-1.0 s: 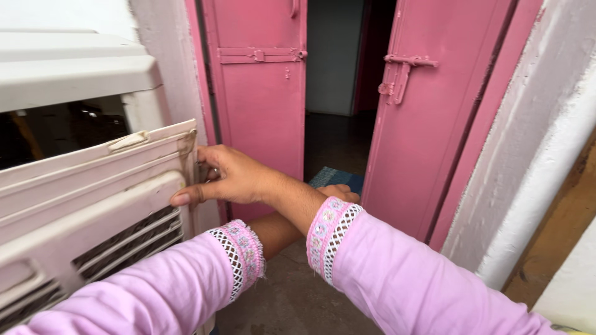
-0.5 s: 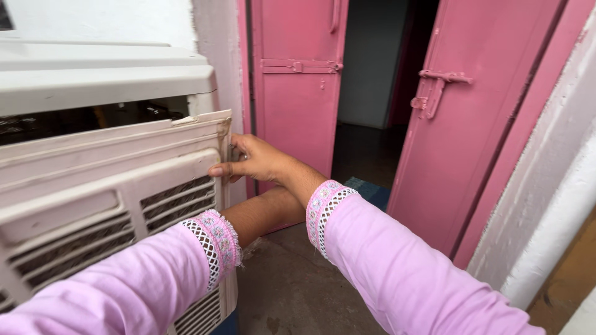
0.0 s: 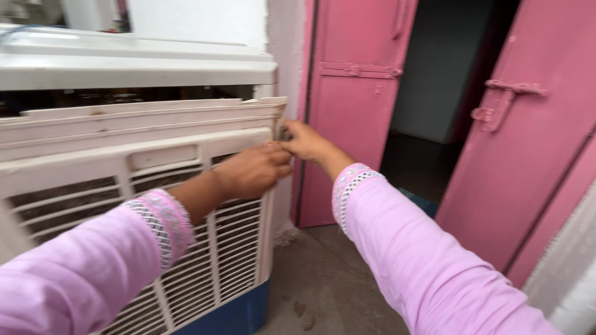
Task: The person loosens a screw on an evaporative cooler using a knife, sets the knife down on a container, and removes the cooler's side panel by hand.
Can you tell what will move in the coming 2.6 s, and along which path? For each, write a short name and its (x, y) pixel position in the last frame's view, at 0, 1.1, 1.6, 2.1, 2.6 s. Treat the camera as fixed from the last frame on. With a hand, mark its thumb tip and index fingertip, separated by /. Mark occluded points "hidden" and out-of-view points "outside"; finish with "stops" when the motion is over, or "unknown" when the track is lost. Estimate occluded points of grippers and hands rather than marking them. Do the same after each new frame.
white louvered cooler side panel: (158, 228) (142, 233) (274, 199) (360, 196) (342, 216)
left hand: (273, 178)/(289, 171) (180, 150)/(137, 95) (302, 125)/(268, 62) (369, 144)/(355, 101) (355, 169)/(347, 140)
right hand: (263, 146)/(270, 132) (271, 149)/(286, 123) (381, 124)/(399, 88) (436, 143)/(453, 123) (399, 170)/(406, 157)

